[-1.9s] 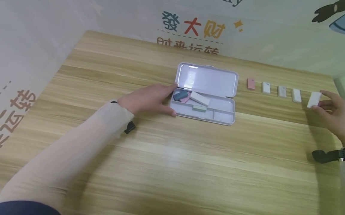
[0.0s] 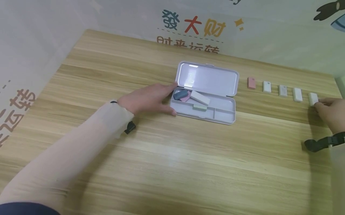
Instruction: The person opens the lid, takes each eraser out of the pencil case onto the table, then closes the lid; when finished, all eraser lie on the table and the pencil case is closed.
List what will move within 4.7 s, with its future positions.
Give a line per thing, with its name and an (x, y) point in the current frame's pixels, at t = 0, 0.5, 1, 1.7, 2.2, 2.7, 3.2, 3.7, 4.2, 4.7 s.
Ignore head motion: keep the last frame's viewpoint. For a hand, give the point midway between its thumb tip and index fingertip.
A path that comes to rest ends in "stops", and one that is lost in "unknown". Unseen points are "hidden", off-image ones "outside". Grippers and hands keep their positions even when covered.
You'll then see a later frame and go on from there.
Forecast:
pale green eraser: (200, 107) (200, 107) (200, 107) hidden hidden hidden (217, 101) (251, 99) (254, 102) (254, 102)

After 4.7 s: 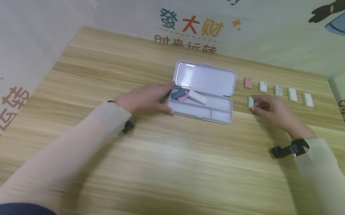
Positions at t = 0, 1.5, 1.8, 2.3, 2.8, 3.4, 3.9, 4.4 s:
long white eraser: (198, 97) (198, 97) (195, 97) (194, 98) (195, 98) (198, 97) (209, 95) (239, 96)
right hand: (241, 104) (195, 99) (192, 98) (188, 98) (188, 99) (193, 98) (204, 93) (234, 93)

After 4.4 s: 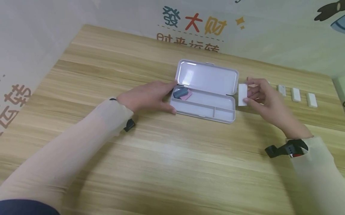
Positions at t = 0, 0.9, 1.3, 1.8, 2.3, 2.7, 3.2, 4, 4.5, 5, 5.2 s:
long white eraser: (243, 95) (270, 105) stops
right hand: (236, 93) (262, 102) (259, 103) (257, 104) (260, 100) (249, 93) (202, 95) (180, 96) (177, 97) stops

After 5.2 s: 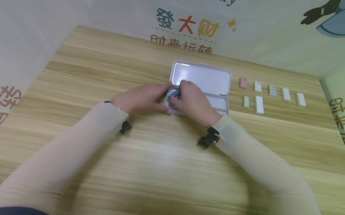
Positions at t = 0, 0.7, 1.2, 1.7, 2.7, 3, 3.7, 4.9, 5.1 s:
dark blue eraser: (175, 93) (186, 92) (217, 93) (259, 99) (277, 109) stops
right hand: (171, 96) (182, 94) (212, 95) (252, 100) (268, 109) (267, 110) (269, 110) (188, 98) (183, 97)

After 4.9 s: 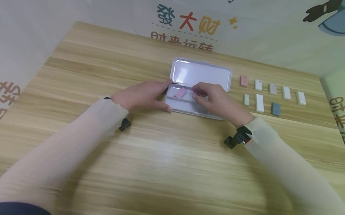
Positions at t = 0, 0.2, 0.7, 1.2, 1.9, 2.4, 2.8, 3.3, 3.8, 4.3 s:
lilac-pink eraser: (181, 93) (181, 93) (181, 93) (177, 91) (174, 91) (175, 90) (182, 88) (208, 92) (256, 101) (289, 111)
right hand: (188, 96) (183, 94) (180, 93) (175, 92) (171, 92) (170, 91) (178, 89) (204, 92) (247, 100) (277, 110)

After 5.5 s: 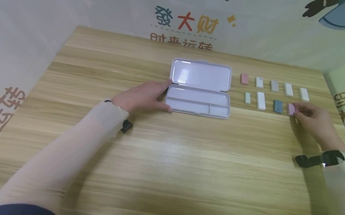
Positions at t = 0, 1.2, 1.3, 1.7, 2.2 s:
right hand: (281, 108) (232, 77) (227, 75) (222, 71) unknown

